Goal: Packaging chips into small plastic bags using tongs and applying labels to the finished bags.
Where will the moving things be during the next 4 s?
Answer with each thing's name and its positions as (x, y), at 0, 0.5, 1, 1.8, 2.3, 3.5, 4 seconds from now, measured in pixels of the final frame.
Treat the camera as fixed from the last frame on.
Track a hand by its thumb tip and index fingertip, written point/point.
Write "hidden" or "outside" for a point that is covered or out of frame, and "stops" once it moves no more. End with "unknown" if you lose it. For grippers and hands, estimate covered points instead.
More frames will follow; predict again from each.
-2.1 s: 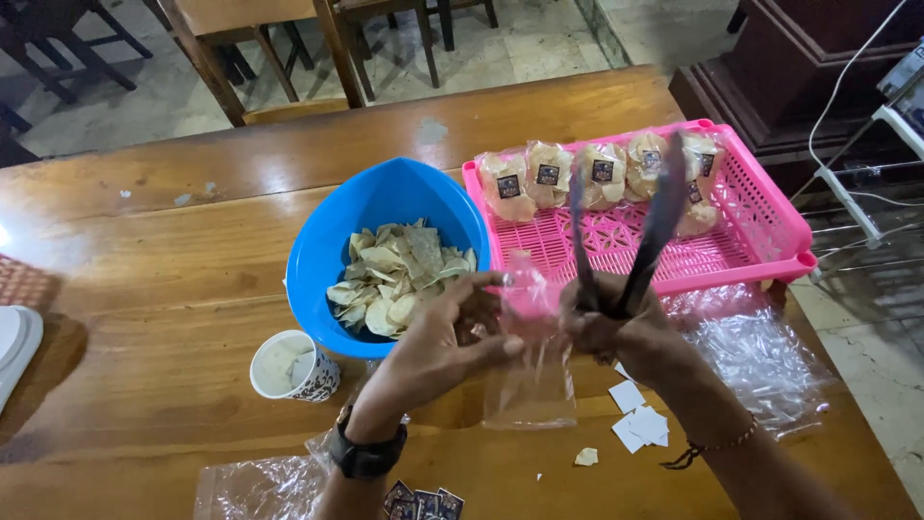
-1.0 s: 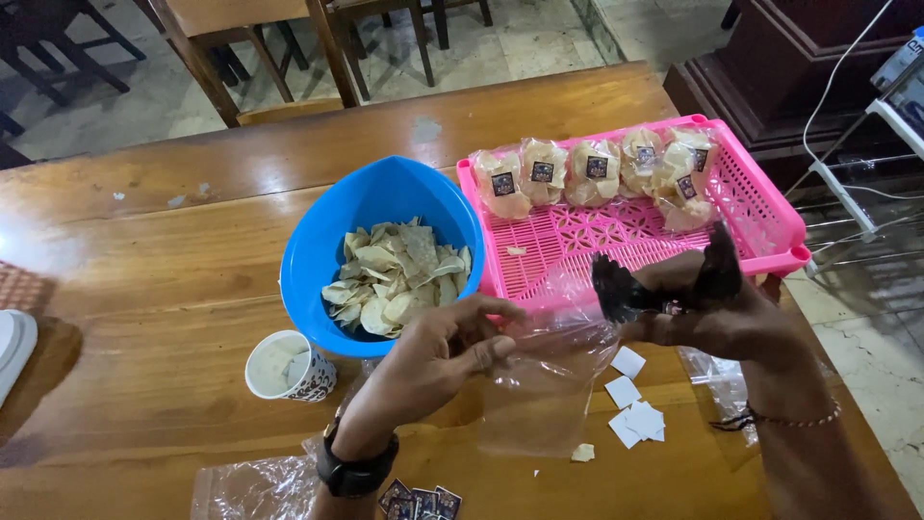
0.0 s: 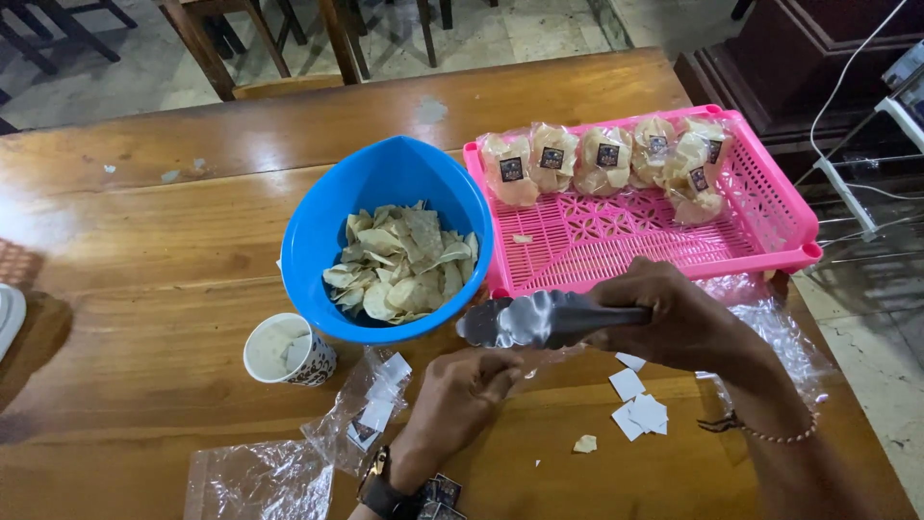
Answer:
metal tongs: (549, 319) (552, 389) (507, 358) (518, 230) (541, 195) (629, 294) (598, 309)
small clear plastic bag: (546, 357) (534, 332) (517, 335) (491, 340) (483, 339) (521, 337) (531, 364)
small pale chip: hidden hidden hidden hidden (449, 237) (534, 339) (512, 370)
left hand: (519, 376)/(521, 364) (525, 382)/(531, 361) (512, 368)/(519, 331) (503, 357)/(507, 327) (502, 354)/(505, 313) (489, 359)/(497, 330) (515, 386)/(518, 366)
right hand: (583, 338)/(586, 338) (561, 371)/(548, 355) (538, 386)/(518, 319) (612, 258)/(526, 234) (562, 211)/(563, 172) (657, 312)/(662, 294) (656, 329)/(603, 271)

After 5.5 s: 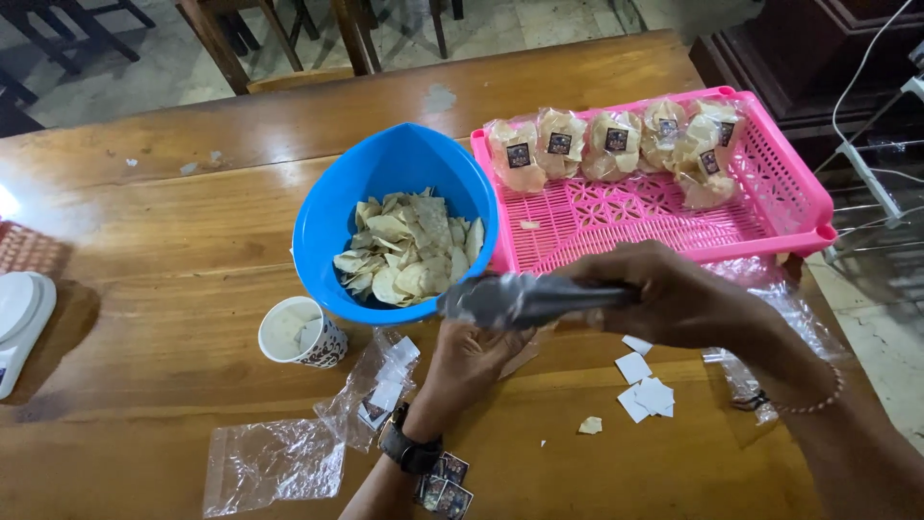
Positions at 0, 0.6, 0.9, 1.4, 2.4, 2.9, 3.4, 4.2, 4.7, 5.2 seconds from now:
metal tongs: (534, 299) (509, 303) (517, 263) (498, 322) (507, 182) (449, 210) (459, 208) (471, 212) (484, 194) (725, 162)
small clear plastic bag: (523, 347) (518, 329) (533, 312) (539, 340) (548, 314) (548, 314) (530, 309) (535, 310) (524, 301) (515, 285)
small pale chip: hidden (526, 325) (543, 324) (540, 341) (527, 327) (525, 329) (516, 324) (524, 325) (516, 320) (508, 312)
oval pale chip: hidden hidden hidden hidden hidden (384, 228) (384, 228) (397, 227) (399, 211) (560, 193)
left hand: (534, 327)/(537, 303) (542, 342)/(525, 287) (524, 345)/(511, 277) (510, 358)/(500, 363) (517, 349)/(526, 329) (513, 350)/(520, 329) (512, 340)/(517, 332) (510, 336)/(521, 317) (505, 337)/(515, 319) (504, 336)/(500, 318)
right hand: (588, 321)/(555, 295) (567, 313)/(549, 300) (564, 290)/(566, 287) (553, 330)/(534, 312) (543, 211)/(550, 212) (464, 231)/(471, 183) (472, 202)/(480, 186) (485, 219)/(492, 195) (507, 212)/(508, 188) (763, 193)/(730, 132)

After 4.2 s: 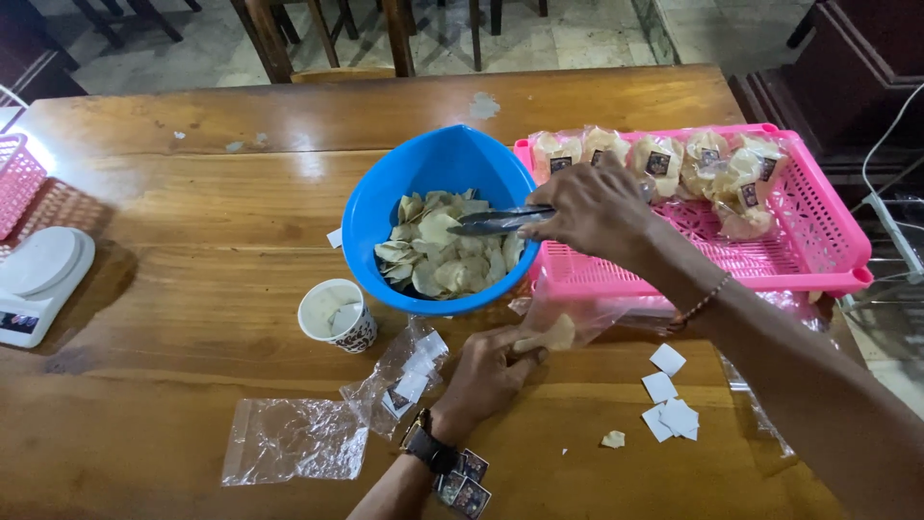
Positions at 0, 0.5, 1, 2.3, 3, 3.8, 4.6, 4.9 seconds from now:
metal tongs: (513, 220) (531, 203) (776, 195) (658, 282) (608, 290) (631, 164) (477, 182) (488, 192)
small clear plastic bag: (570, 321) (558, 311) (549, 295) (580, 312) (579, 312) (585, 316) (593, 322) (595, 318)
small pale chip: (557, 334) (548, 328) (540, 321) hidden hidden hidden hidden hidden
oval pale chip: (439, 227) (447, 210) (614, 207) (560, 328) (556, 332) (561, 338) hidden hidden
left hand: (543, 343)/(555, 326) (536, 344)/(548, 327) (534, 343)/(531, 325) (525, 348)/(539, 344) (558, 355)/(566, 328) (553, 358)/(556, 337) stops
right hand: (526, 227)/(534, 205) (553, 222)/(554, 200) (813, 228)/(784, 167) (720, 295)/(677, 244) (675, 320)/(600, 254) (647, 197)/(651, 135) (489, 191)/(482, 155) (499, 201)/(501, 169)

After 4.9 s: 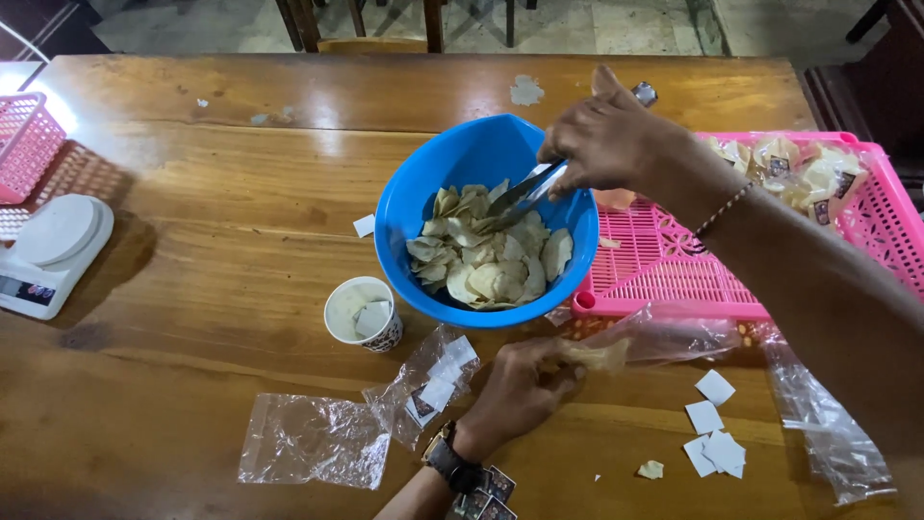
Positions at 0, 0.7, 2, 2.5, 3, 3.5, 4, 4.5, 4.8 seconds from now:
metal tongs: (531, 188) (567, 177) (633, 156) (686, 177) (691, 251) (685, 274) (684, 282) (608, 286) (574, 324)
small clear plastic bag: (642, 338) (609, 304) (573, 289) (577, 291) (573, 298) (571, 294) (579, 305) (586, 331) (600, 287)
large curled chip: hidden (504, 203) (553, 139) (596, 150) (594, 226) (588, 252) (575, 318) (584, 331) hidden
left hand: (585, 375)/(590, 356) (573, 355)/(571, 339) (563, 341)/(554, 351) (569, 348)/(574, 326) (572, 352)/(575, 328) (570, 351)/(569, 327) (573, 351)/(580, 332) (577, 356)/(584, 345) (583, 367)/(580, 340)
right hand: (544, 199)/(547, 163) (584, 192)/(592, 165) (660, 198)/(646, 187) (721, 233)/(720, 184) (721, 295)/(711, 262) (713, 314)/(706, 293) (715, 330)/(708, 308) (644, 334)/(627, 277) (635, 314)/(635, 321)

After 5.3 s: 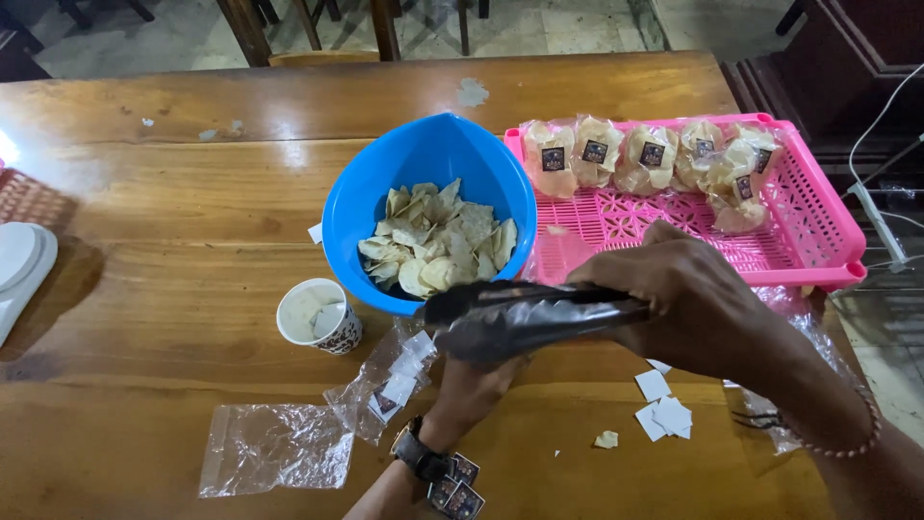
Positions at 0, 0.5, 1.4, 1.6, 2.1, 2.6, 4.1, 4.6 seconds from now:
metal tongs: (534, 318) (540, 287) (555, 328) (566, 308) (520, 203) (514, 204) (509, 224) (508, 208)
small clear plastic bag: (549, 267) (545, 328) (584, 275) (585, 267) (563, 305) (577, 314) stops
flat pale chip: hidden hidden hidden hidden hidden hidden (430, 277) (438, 257)
left hand: (533, 356)/(536, 334) (553, 367)/(554, 349) (524, 360)/(532, 346) (519, 362)/(531, 324) (545, 366)/(544, 341) (548, 368)/(547, 355) stops
right hand: (574, 317)/(575, 306) (597, 299)/(586, 287) (630, 317)/(604, 309) (624, 315)/(628, 302) (552, 228)/(565, 205) (523, 212)/(523, 173) (516, 225)/(516, 208) (521, 212)/(526, 192)

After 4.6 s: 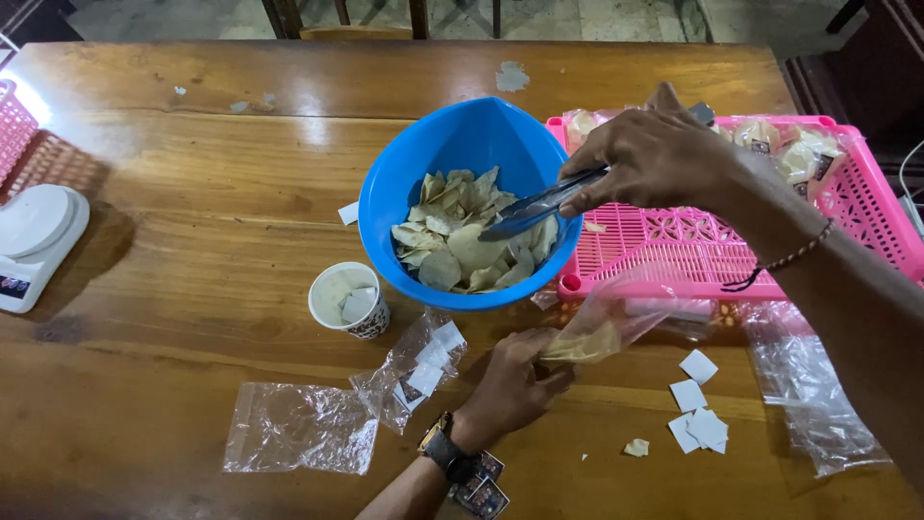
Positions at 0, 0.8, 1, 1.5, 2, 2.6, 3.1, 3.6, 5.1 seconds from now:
metal tongs: (552, 199) (552, 196) (551, 191) (550, 215) (548, 220) (568, 187) (677, 177) (769, 223) (662, 161)
small clear plastic bag: (609, 315) (604, 303) (598, 299) (597, 301) (594, 302) (584, 290) (574, 289) stops
flat pale chip: (475, 246) (474, 233) (465, 219) (452, 261) (452, 261) hidden hidden hidden hidden
round pale chip: hidden hidden hidden hidden hidden (472, 189) (551, 161) (621, 204) (572, 292)
left hand: (580, 371)/(579, 351) (577, 367)/(580, 344) (577, 368)/(580, 338) (578, 366)/(579, 341) (574, 367)/(578, 341) (572, 356)/(568, 330) (572, 357)/(572, 338) (575, 358)/(575, 334) (568, 358)/(569, 331)
right hand: (566, 204)/(570, 183) (574, 211)/(579, 178) (572, 208)/(578, 170) (573, 230)/(572, 195) (582, 238)/(563, 185) (597, 207)/(600, 178) (710, 209)/(709, 161) (800, 258)/(789, 200) (656, 238)/(669, 253)

